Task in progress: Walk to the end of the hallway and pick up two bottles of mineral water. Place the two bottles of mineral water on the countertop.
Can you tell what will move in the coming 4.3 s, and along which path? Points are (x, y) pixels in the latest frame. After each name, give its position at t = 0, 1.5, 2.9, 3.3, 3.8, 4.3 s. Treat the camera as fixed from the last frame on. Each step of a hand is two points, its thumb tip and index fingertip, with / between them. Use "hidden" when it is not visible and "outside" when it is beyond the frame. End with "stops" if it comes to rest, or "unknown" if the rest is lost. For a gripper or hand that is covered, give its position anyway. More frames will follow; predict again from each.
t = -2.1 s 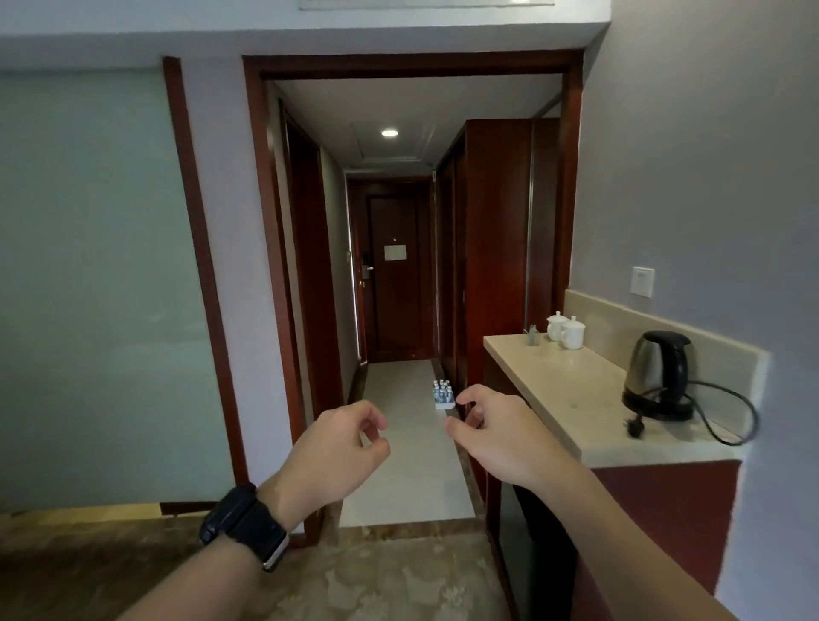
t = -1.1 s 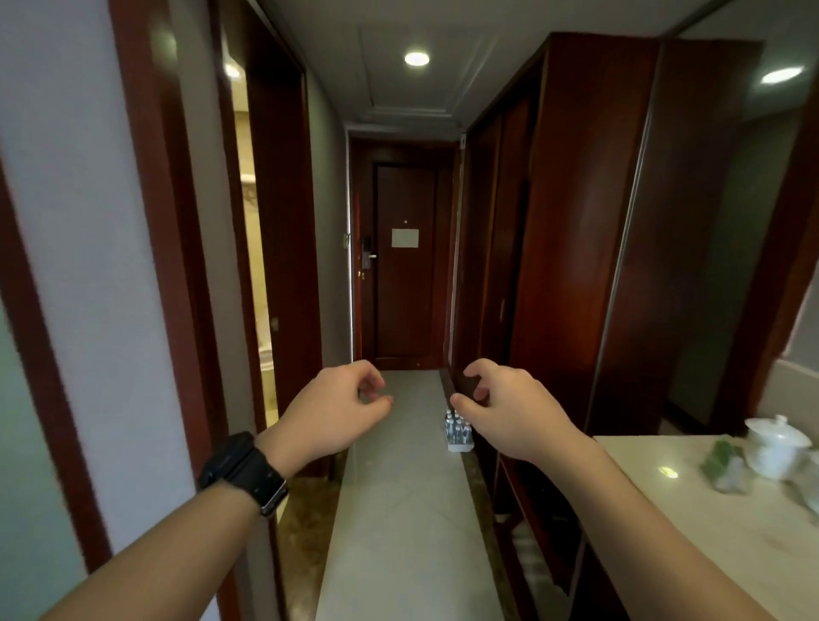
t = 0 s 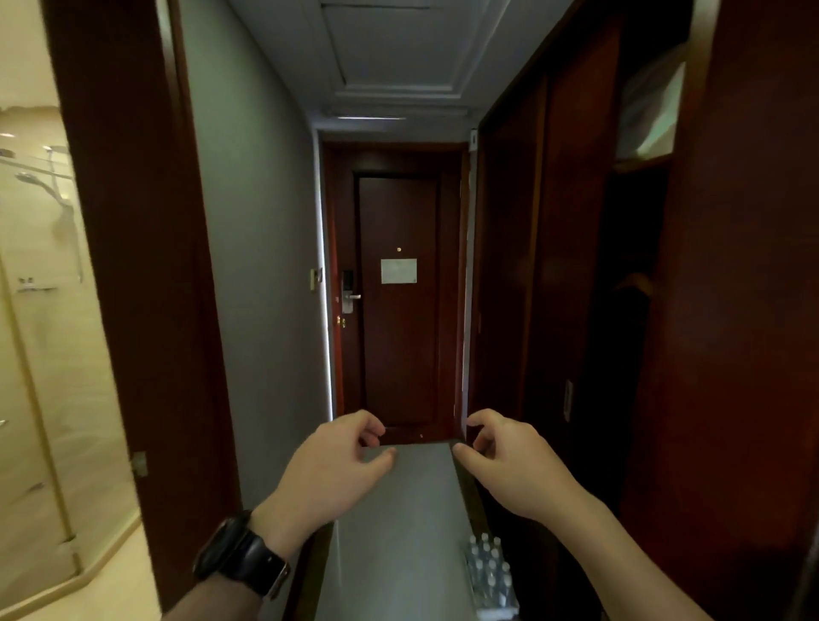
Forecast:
clear water bottle with white cap: hidden hidden (477, 567) (471, 472) (475, 335) (497, 318)
clear water bottle with white cap: hidden hidden (487, 585) (493, 482) (500, 342) (514, 319)
left hand: (396, 440)/(389, 426) (465, 338)/(464, 337) (485, 571)/(483, 564) (479, 479)/(474, 468) (477, 318)/(479, 325) (506, 300)/(514, 310)
right hand: (448, 432)/(458, 404) (476, 336)/(484, 334) (477, 580)/(488, 583) (482, 482)/(493, 481) (496, 329)/(500, 332) (513, 303)/(514, 310)

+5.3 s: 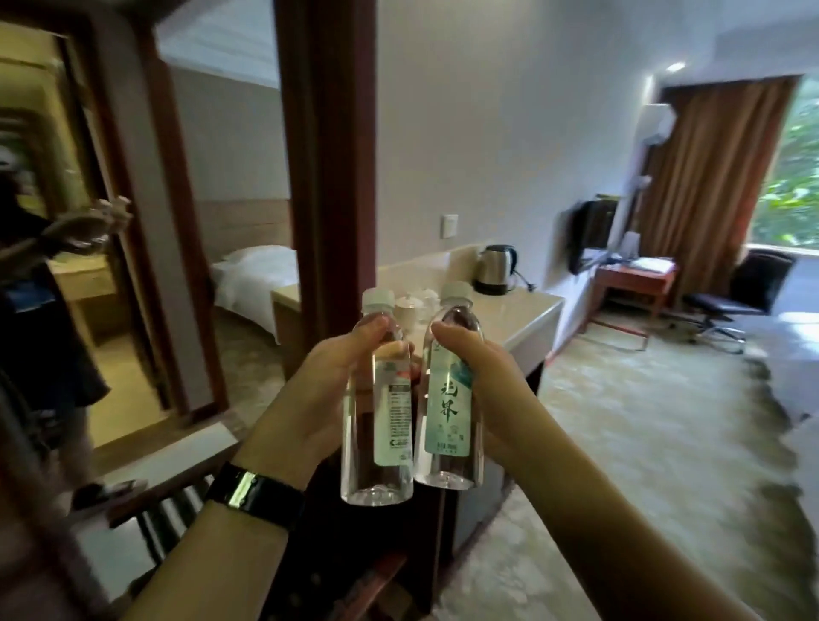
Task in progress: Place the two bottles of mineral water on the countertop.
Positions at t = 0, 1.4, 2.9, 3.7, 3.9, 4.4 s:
clear water bottle with white cap: (377, 403) (601, 270) (466, 282) (461, 285) stops
clear water bottle with white cap: (450, 391) (631, 273) (475, 283) (471, 286) stops
left hand: (391, 325)/(411, 344) (615, 243)/(618, 246) (469, 277)/(464, 271) (469, 291)/(457, 279) (473, 293)/(458, 285) (472, 293)/(458, 288)
right hand: (428, 333)/(421, 345) (626, 253)/(619, 261) (474, 282)/(468, 280) (475, 298)/(469, 286) stops

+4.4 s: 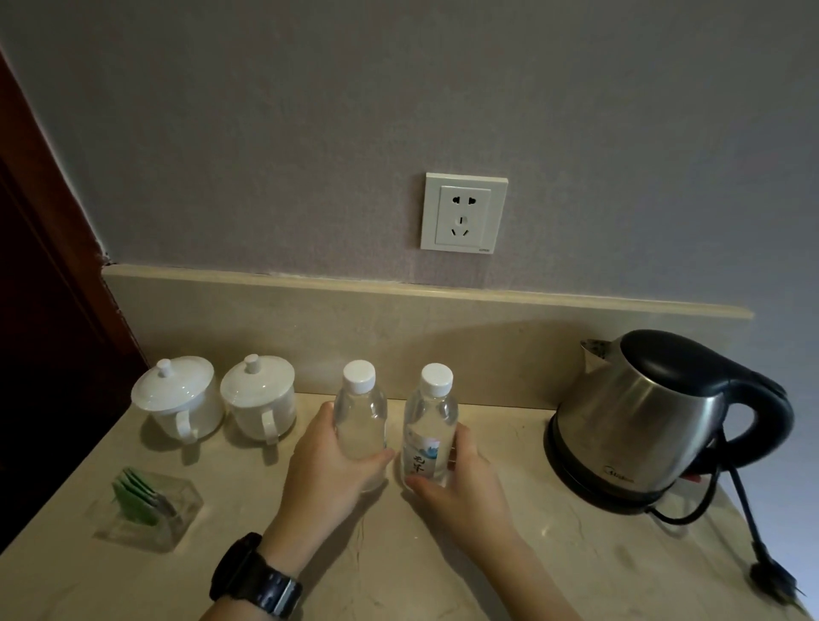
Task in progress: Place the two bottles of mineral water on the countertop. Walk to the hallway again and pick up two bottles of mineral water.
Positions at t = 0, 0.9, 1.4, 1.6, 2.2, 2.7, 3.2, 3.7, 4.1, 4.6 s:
clear water bottle with white cap: (361, 421) (381, 391) (387, 383) (387, 380) (385, 361) stops
clear water bottle with white cap: (430, 429) (435, 391) (438, 384) stops
left hand: (397, 456)/(365, 414) (389, 430)/(389, 388) (400, 428)/(388, 379) (398, 427)/(387, 381) (390, 395)/(347, 348) outside unknown
right hand: (405, 479)/(431, 433) (433, 443)/(439, 410) (425, 430)/(433, 385) (431, 428)/(440, 382) (434, 438)/(472, 405) outside unknown

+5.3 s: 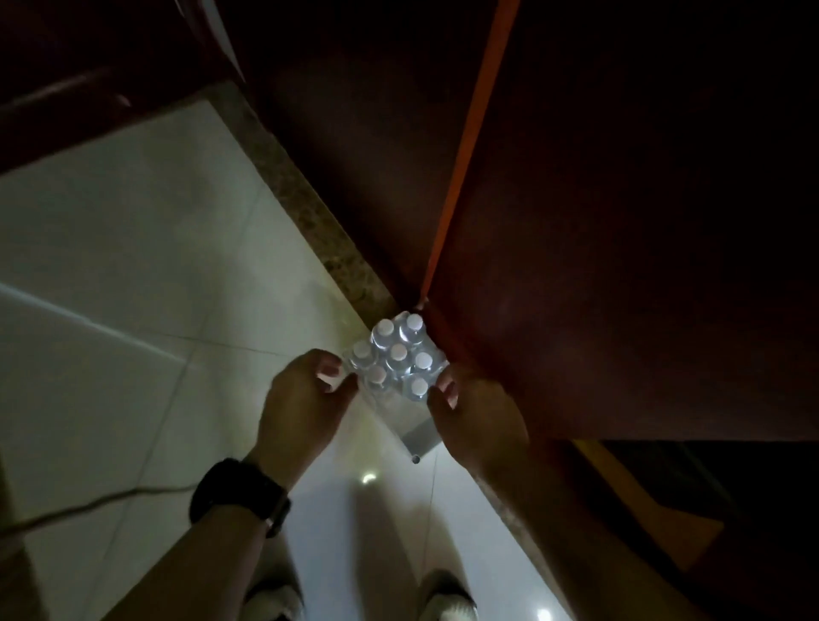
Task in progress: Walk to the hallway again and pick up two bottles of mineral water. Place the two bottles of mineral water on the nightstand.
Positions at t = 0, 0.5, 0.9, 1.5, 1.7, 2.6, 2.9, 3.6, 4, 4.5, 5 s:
clear water bottle with white cap: (377, 383) (380, 384) (317, 253) hidden hidden hidden hidden hidden hidden hidden hidden
clear water bottle with white cap: (416, 392) (409, 390) (412, 271) hidden hidden hidden hidden hidden hidden hidden hidden
left hand: (361, 374)/(349, 365) (393, 379)/(380, 369) (353, 213)/(315, 222) unknown
right hand: (429, 384)/(433, 380) (404, 388)/(417, 369) (433, 238)/(438, 232) unknown

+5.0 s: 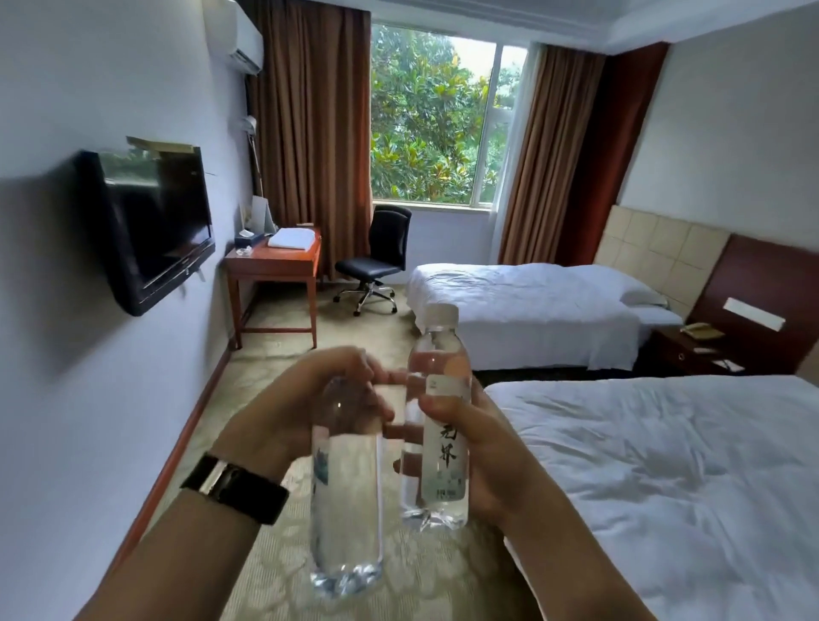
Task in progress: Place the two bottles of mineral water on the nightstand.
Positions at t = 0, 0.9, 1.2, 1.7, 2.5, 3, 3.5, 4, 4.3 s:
clear water bottle with white cap: (347, 476) (433, 227) (430, 219) (471, 205) (536, 204) (588, 203) (655, 214) (709, 228) (733, 242)
clear water bottle with white cap: (436, 420) (458, 216) (448, 218) (488, 213) (555, 202) (610, 213) (677, 220) (725, 229) (749, 241)
left hand: (378, 376)/(386, 375) (445, 193)/(449, 208) (444, 204)/(443, 211) (478, 195)/(482, 199) (542, 194)/(548, 197) (593, 195)/(601, 202) (661, 206)/(669, 214) (715, 221)/(722, 226) (739, 237)/(744, 242)
right hand: (417, 404)/(412, 366) (463, 204)/(450, 210) (447, 200)/(435, 209) (489, 201)/(484, 207) (560, 194)/(557, 197) (616, 204)/(616, 208) (682, 214)/(680, 216) (725, 221)/(731, 230) (748, 236)/(754, 241)

